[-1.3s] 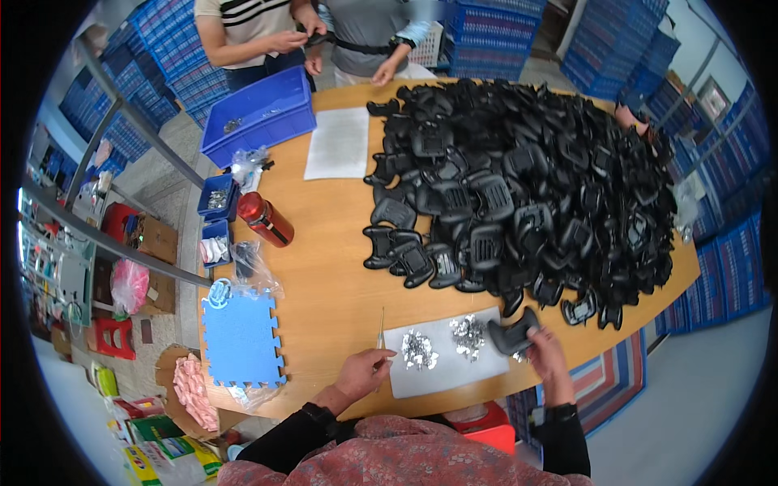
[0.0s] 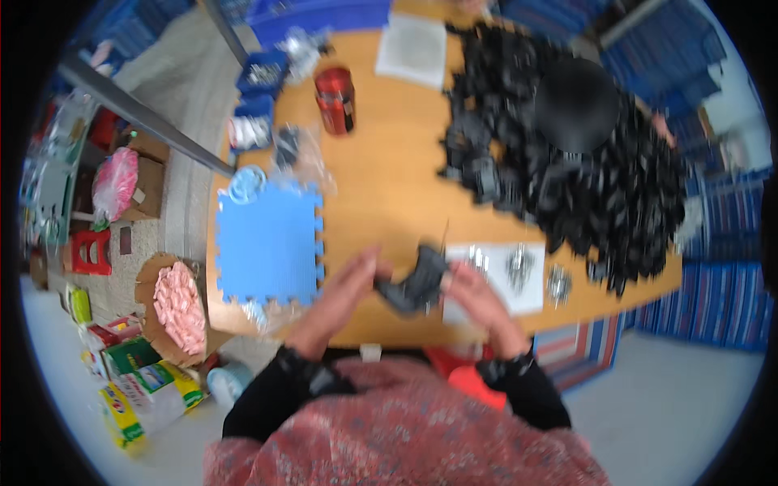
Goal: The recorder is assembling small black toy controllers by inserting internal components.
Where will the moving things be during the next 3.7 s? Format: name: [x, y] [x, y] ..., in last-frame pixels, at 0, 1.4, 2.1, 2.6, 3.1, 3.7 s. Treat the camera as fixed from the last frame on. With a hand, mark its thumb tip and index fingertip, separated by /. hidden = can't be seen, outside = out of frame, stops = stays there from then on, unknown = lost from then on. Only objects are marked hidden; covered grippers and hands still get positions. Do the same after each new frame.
black toy controller shell: [416, 284] [121, 280] [137, 166] [149, 102] [163, 49] outside
left hand: [372, 266]/[377, 252] [141, 274]/[147, 258] [153, 167]/[163, 161] [160, 111]/[167, 109] [172, 54]/[182, 54] outside/[228, 1]
right hand: [442, 281]/[436, 268] [261, 339]/[270, 356] [216, 317]/[217, 310] [156, 222]/[164, 219] [166, 134]/[172, 132] [209, 22]/[227, 24]

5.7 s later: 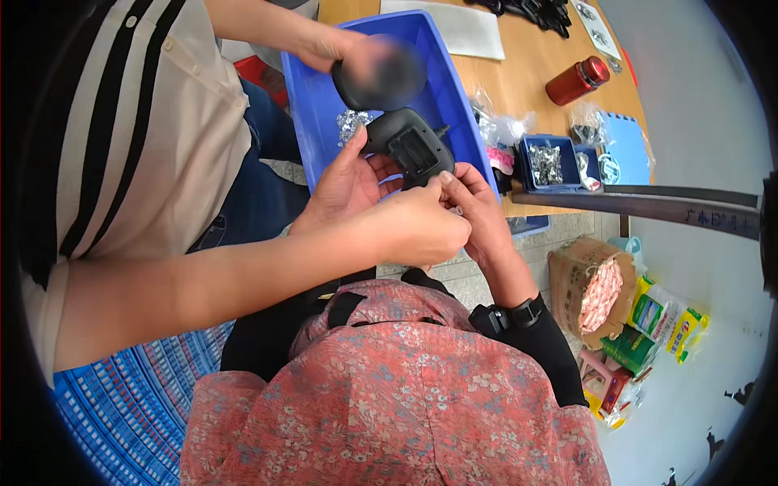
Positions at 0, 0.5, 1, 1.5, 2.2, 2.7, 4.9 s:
black toy controller shell: [411, 146] [399, 136] [451, 97] stops
left hand: [352, 125]/[396, 129] [369, 124]/[403, 136] [382, 119]/[391, 118] [386, 164]/[388, 150] [376, 193]/[375, 180] [380, 194]/[378, 182] [456, 127]/[457, 116]
right hand: [446, 174]/[443, 175] [422, 161]/[422, 154] [487, 187]/[493, 170] [495, 188]/[499, 174] [463, 143]/[452, 140] [466, 171]/[456, 172] [478, 174]/[468, 173]

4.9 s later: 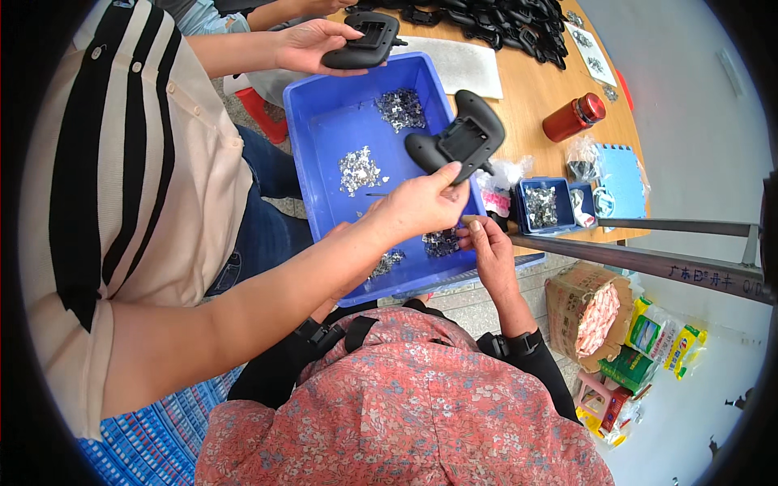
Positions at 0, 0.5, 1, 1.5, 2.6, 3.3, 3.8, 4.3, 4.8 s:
black toy controller shell: [461, 140] [461, 170] [483, 233] [445, 264] [458, 232] [458, 228] [447, 227] [422, 222] [415, 224]
left hand: [451, 177]/[451, 167] [441, 209]/[443, 201] [409, 232]/[410, 217] [433, 246]/[445, 243] [474, 220]/[481, 208] [452, 228]/[460, 218] [446, 230]/[459, 223] [422, 227]/[431, 212] [417, 230]/[423, 214]
right hand: [472, 222]/[462, 220] [495, 189]/[478, 179] [496, 244]/[487, 221] [456, 281]/[447, 265] [481, 253]/[501, 218] [478, 248]/[474, 241] [470, 246]/[465, 237] [484, 245]/[484, 235] [495, 235]/[489, 233]

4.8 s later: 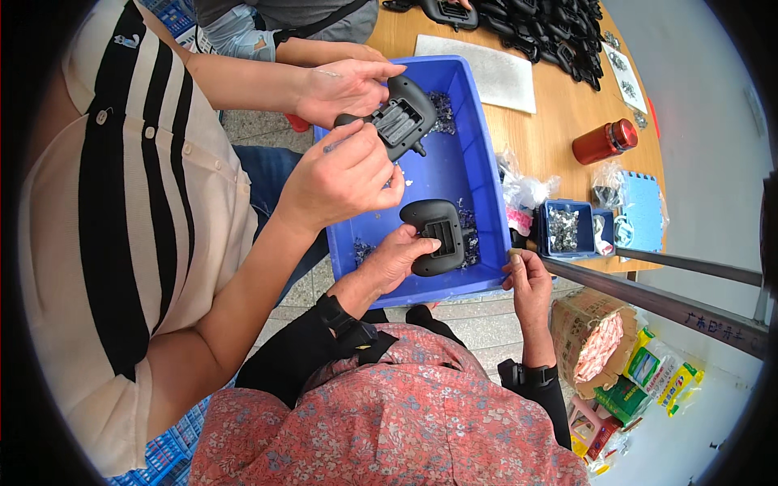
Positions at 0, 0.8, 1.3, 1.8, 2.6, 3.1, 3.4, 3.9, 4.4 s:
black toy controller shell: [436, 236] [438, 222] [436, 211] [429, 205] [429, 205] [426, 203] [428, 203] [429, 204] [428, 213]
left hand: [438, 243]/[445, 226] [438, 230]/[444, 213] [434, 221]/[440, 202] [415, 219]/[417, 203] [423, 214]/[421, 196] [423, 213]/[418, 199] [425, 213]/[424, 193] [423, 211]/[424, 190] [427, 217]/[432, 198]

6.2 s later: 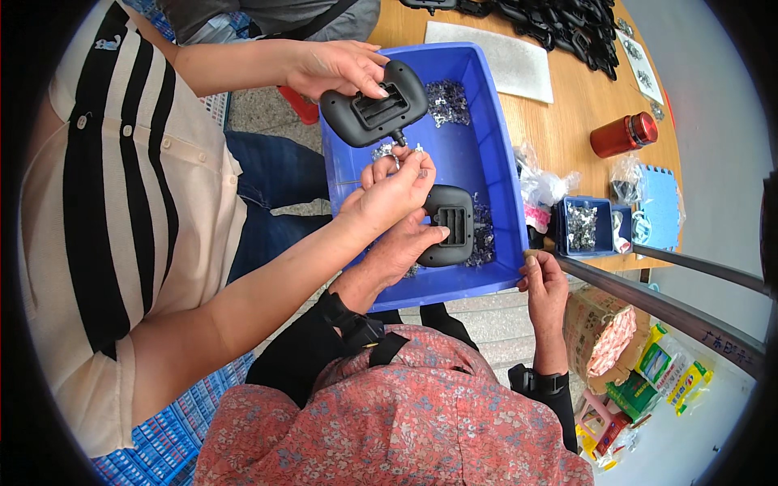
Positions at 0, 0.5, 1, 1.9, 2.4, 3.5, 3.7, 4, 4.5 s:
black toy controller shell: [447, 226] [447, 224] [448, 222] [437, 214] [421, 230] [415, 218] [419, 221] [420, 222] [422, 216]
left hand: [444, 233]/[448, 209] [444, 234]/[446, 207] [444, 231]/[445, 209] [398, 163]/[403, 155] [415, 128]/[421, 122] [397, 117]/[399, 118] [399, 138]/[403, 136] [393, 143]/[403, 126] [390, 152]/[410, 137]

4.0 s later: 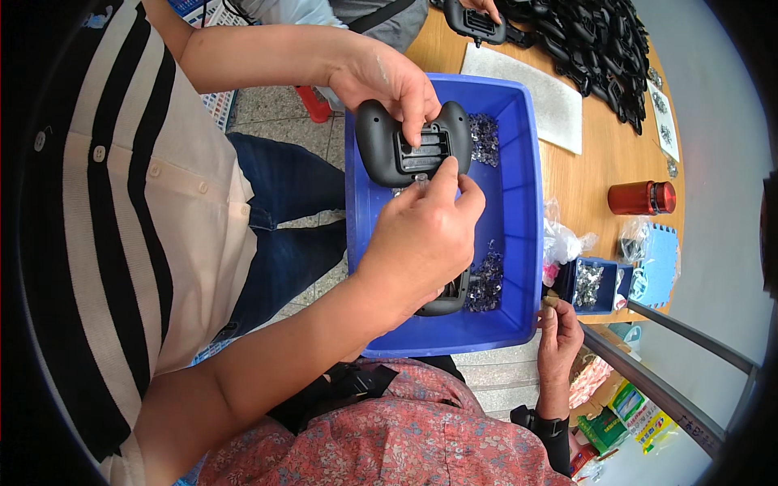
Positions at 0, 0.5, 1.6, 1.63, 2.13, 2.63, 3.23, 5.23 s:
black toy controller shell: [449, 289] [453, 285] [426, 281] [426, 281] [427, 278] [435, 274] [438, 272] [441, 278]
left hand: [432, 197]/[445, 179] [428, 209]/[452, 195] [423, 292]/[424, 267] [422, 291]/[424, 267] [421, 283]/[424, 271] [433, 283]/[435, 260] [439, 277]/[439, 254] [441, 288]/[441, 265]
right hand: [547, 308]/[546, 304] [545, 316]/[545, 311] [471, 239]/[455, 212] [467, 236]/[451, 211] [471, 240]/[465, 221] [534, 318]/[538, 302] [527, 330]/[541, 309] [529, 330]/[539, 309]

